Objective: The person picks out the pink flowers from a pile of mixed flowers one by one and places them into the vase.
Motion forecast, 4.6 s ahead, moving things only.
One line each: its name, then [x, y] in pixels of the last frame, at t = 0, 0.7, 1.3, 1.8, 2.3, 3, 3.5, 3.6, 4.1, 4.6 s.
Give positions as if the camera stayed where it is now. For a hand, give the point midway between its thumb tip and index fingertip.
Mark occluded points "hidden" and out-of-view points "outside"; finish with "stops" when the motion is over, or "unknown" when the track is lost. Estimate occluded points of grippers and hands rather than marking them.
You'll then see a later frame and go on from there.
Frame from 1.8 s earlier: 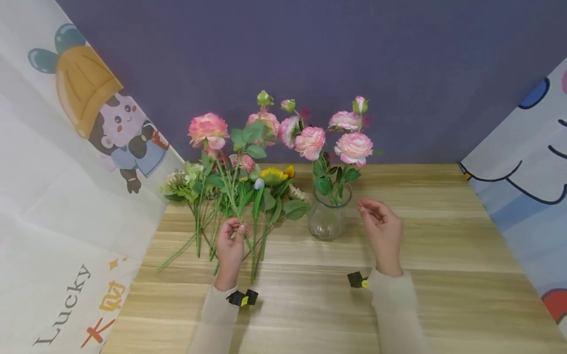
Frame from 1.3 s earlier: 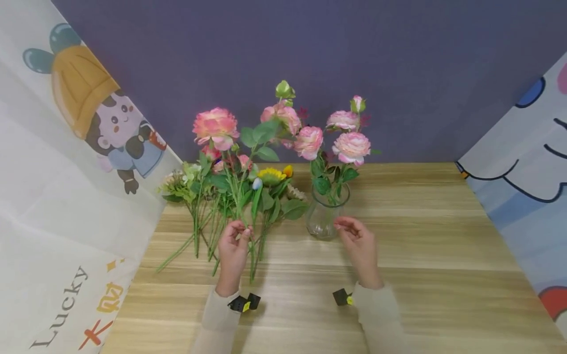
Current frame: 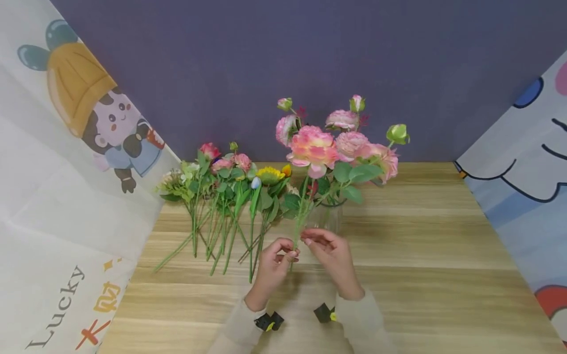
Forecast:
pink peony stem with green bud: [331, 177] [347, 184] [350, 184] [349, 181] [349, 179] [352, 178] [359, 170] [363, 169] [381, 157] [414, 134]
left hand: [299, 252] [310, 256] [312, 256] [313, 256] [316, 255] [314, 252] [305, 249] [302, 248] [291, 245] [287, 243]
right hand: [308, 239] [311, 243] [312, 245] [312, 245] [315, 242] [317, 239] [323, 233] [325, 231] [337, 218] [352, 195]

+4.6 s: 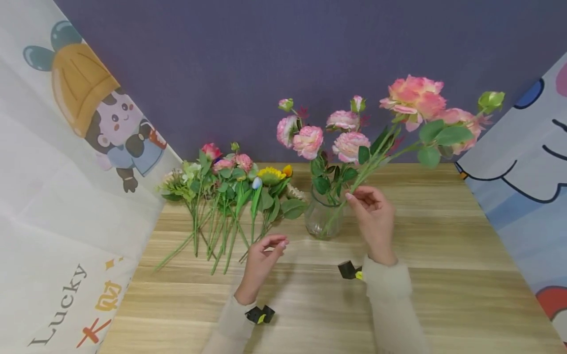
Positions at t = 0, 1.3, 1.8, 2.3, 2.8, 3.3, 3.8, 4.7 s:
pink peony stem with green bud: [415, 134] [435, 120] [441, 126] [445, 128] [450, 132] [442, 134] [431, 137] [409, 142]
right hand: [353, 194] [364, 171] [368, 169] [371, 169] [374, 168] [367, 172] [362, 176] [354, 183]

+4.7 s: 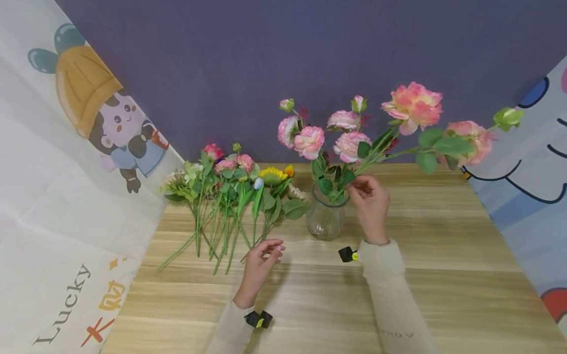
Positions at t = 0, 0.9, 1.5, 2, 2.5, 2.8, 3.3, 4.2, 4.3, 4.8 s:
pink peony stem with green bud: [411, 142] [400, 140] [367, 138] [350, 141] [352, 143] [354, 147] [357, 153] [359, 163] [361, 164] [381, 174]
right hand: [355, 183] [348, 186] [339, 192] [330, 194] [329, 194] [329, 194] [329, 194] [340, 188] [342, 189] [354, 192]

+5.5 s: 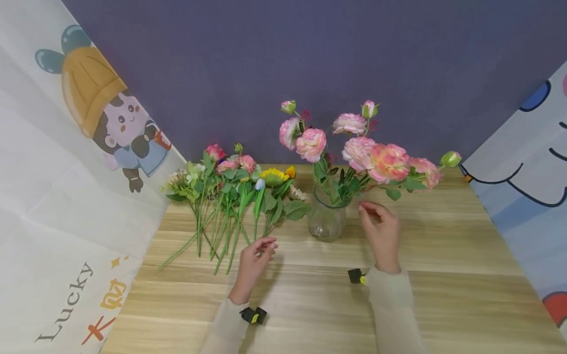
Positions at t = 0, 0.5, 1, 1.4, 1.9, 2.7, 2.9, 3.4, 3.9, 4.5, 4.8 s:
pink peony stem with pink bud: [231, 178] [231, 178] [231, 178] [231, 178] [231, 178] [230, 177] [228, 174] [224, 168] [228, 166] [269, 176] [288, 179]
left hand: [277, 245] [265, 238] [239, 226] [221, 225] [210, 226] [217, 230] [215, 230] [219, 232] [238, 236] [264, 244] [277, 246]
right hand: [365, 206] [362, 214] [359, 224] [357, 226] [357, 231] [350, 240] [349, 240] [347, 243] [345, 243] [338, 244] [330, 244]

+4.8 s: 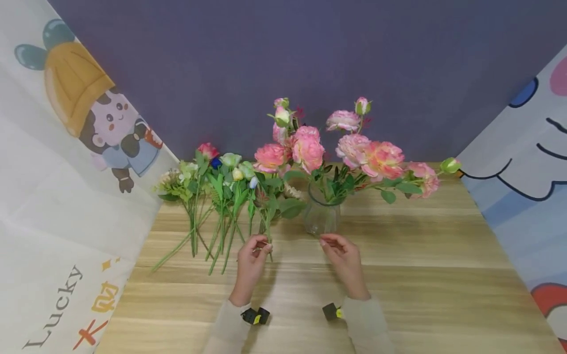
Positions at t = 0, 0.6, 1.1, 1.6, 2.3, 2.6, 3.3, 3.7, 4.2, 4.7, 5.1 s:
pink peony stem with pink bud: [282, 177] [319, 182] [321, 179] [321, 175] [324, 167] [325, 160] [336, 132] [347, 121] [364, 114] [373, 106] [377, 104]
left hand: [272, 244] [296, 250] [301, 249] [304, 246] [298, 241] [279, 234] [248, 227] [234, 221] [219, 214] [209, 212] [205, 210]
right hand: [325, 242] [305, 236] [303, 230] [304, 226] [306, 218] [310, 211] [322, 188] [330, 178] [342, 168] [349, 161] [351, 157]

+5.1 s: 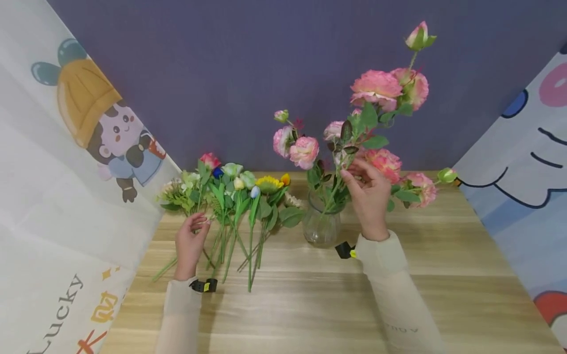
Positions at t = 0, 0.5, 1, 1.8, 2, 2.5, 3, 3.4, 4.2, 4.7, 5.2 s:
pink peony stem with pink bud: [374, 114] [381, 108] [383, 108] [354, 120] [349, 121] [343, 129] [338, 136] [328, 142] [289, 162] [280, 170] [284, 170]
left hand: [206, 218] [204, 217] [202, 219] [198, 220] [198, 219] [197, 222] [197, 223] [196, 225] [196, 227] [196, 229] [198, 233]
right hand: [349, 165] [353, 159] [355, 157] [335, 169] [333, 171] [331, 176] [329, 182] [325, 187] [318, 197] stops

